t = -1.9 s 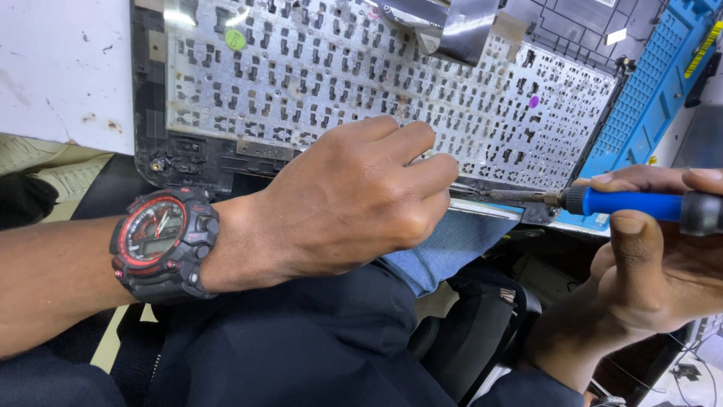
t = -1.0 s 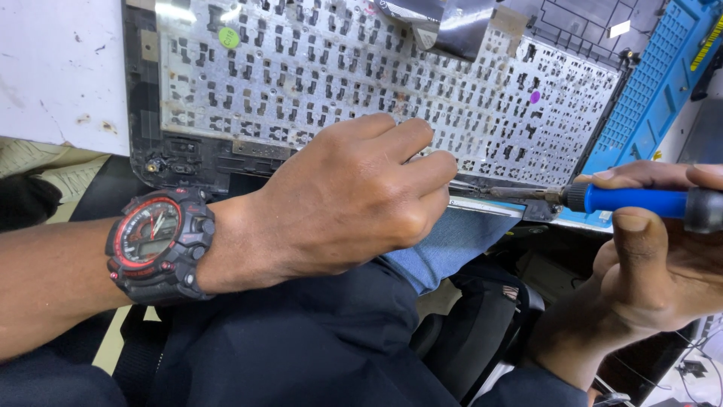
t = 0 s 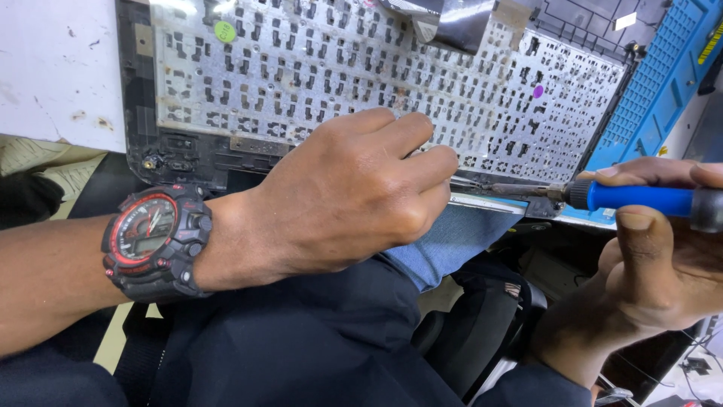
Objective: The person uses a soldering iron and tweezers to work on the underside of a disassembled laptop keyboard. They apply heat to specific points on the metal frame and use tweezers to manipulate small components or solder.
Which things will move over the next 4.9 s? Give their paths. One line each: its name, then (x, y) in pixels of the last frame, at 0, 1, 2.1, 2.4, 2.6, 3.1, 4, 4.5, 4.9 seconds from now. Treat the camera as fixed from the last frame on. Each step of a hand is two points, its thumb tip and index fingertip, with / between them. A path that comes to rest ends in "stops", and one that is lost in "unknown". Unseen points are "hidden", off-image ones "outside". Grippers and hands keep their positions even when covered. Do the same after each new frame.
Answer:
right hand: (635, 204)/(693, 173) (637, 206)/(694, 174) (631, 209)/(688, 174) (631, 209)/(691, 176) (631, 209)/(686, 176) (631, 209)/(694, 175) (630, 203)/(674, 171) (632, 210)/(685, 175) (630, 204)/(666, 172)

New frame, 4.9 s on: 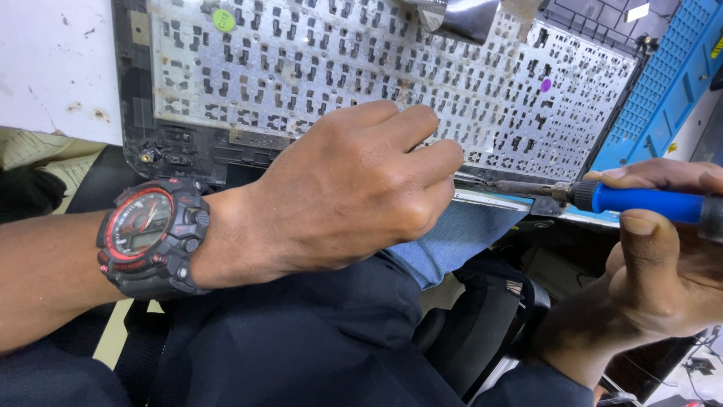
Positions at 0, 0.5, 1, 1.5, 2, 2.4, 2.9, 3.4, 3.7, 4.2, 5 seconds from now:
blue soldering iron: (618, 199) (617, 199) (618, 198) (618, 199) (618, 199) (618, 198) (636, 200) (629, 194) (627, 193) (623, 193) (641, 198)
right hand: (638, 203)/(676, 171) (634, 205)/(651, 178) (637, 205)/(646, 179) (638, 207)/(645, 182) (636, 207)/(648, 180) (636, 204)/(643, 181) (674, 208)/(647, 198) (663, 205)/(645, 191) (658, 202)/(643, 181) (652, 202)/(635, 180) (683, 203)/(681, 180)

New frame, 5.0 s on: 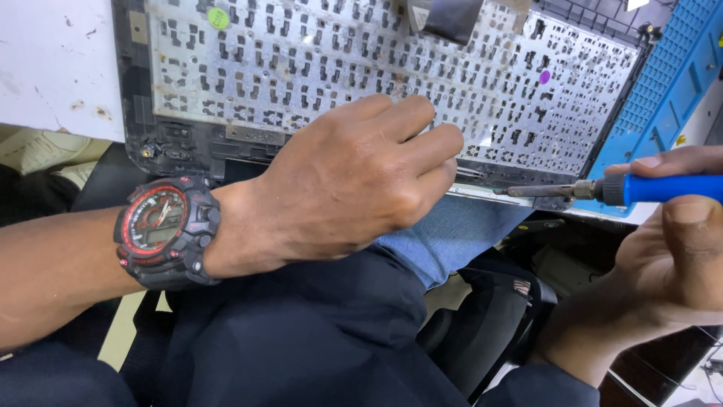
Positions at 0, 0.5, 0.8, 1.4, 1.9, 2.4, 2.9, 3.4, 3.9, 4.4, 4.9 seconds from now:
blue soldering iron: (644, 190) (644, 190) (657, 175) (646, 172) (613, 153) (603, 138) (581, 146) (585, 191) (599, 191) (590, 231) (592, 235)
metal tweezers: (463, 172) (463, 173) (466, 170) (466, 171) (476, 160) (446, 167) (435, 171) (469, 161) (461, 159) (450, 161) (451, 170)
left hand: (418, 138)/(390, 189) (418, 135)/(393, 187) (413, 130)/(392, 186) (418, 136)/(402, 175) (462, 156)/(455, 149) (417, 163)/(441, 152) (399, 174)/(431, 163) (446, 157)/(451, 151) (454, 145)/(414, 166) (431, 142)/(390, 182) (431, 151)/(394, 189)
right hand: (687, 193)/(685, 171) (691, 196)/(711, 152) (689, 188)/(678, 176) (680, 183)/(656, 171) (641, 152)/(685, 111) (622, 136)/(638, 82) (605, 149)/(577, 118) (615, 193)/(574, 166) (637, 198)/(600, 178) (618, 246)/(595, 212) (620, 249)/(599, 212)

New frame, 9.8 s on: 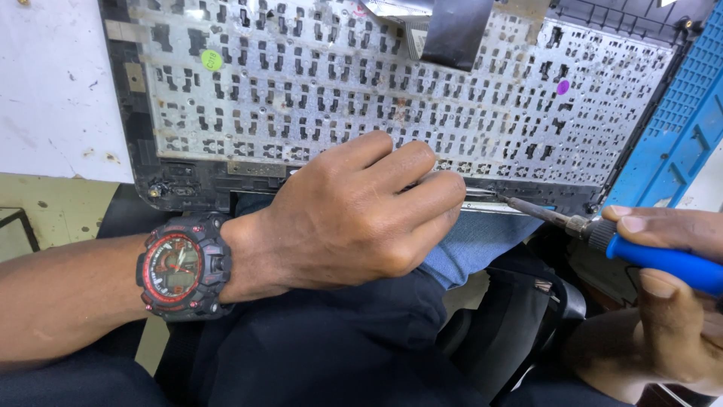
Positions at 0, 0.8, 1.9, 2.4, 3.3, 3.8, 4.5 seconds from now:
left hand: (444, 173)/(408, 213) (446, 172)/(406, 214) (441, 171)/(402, 219) stops

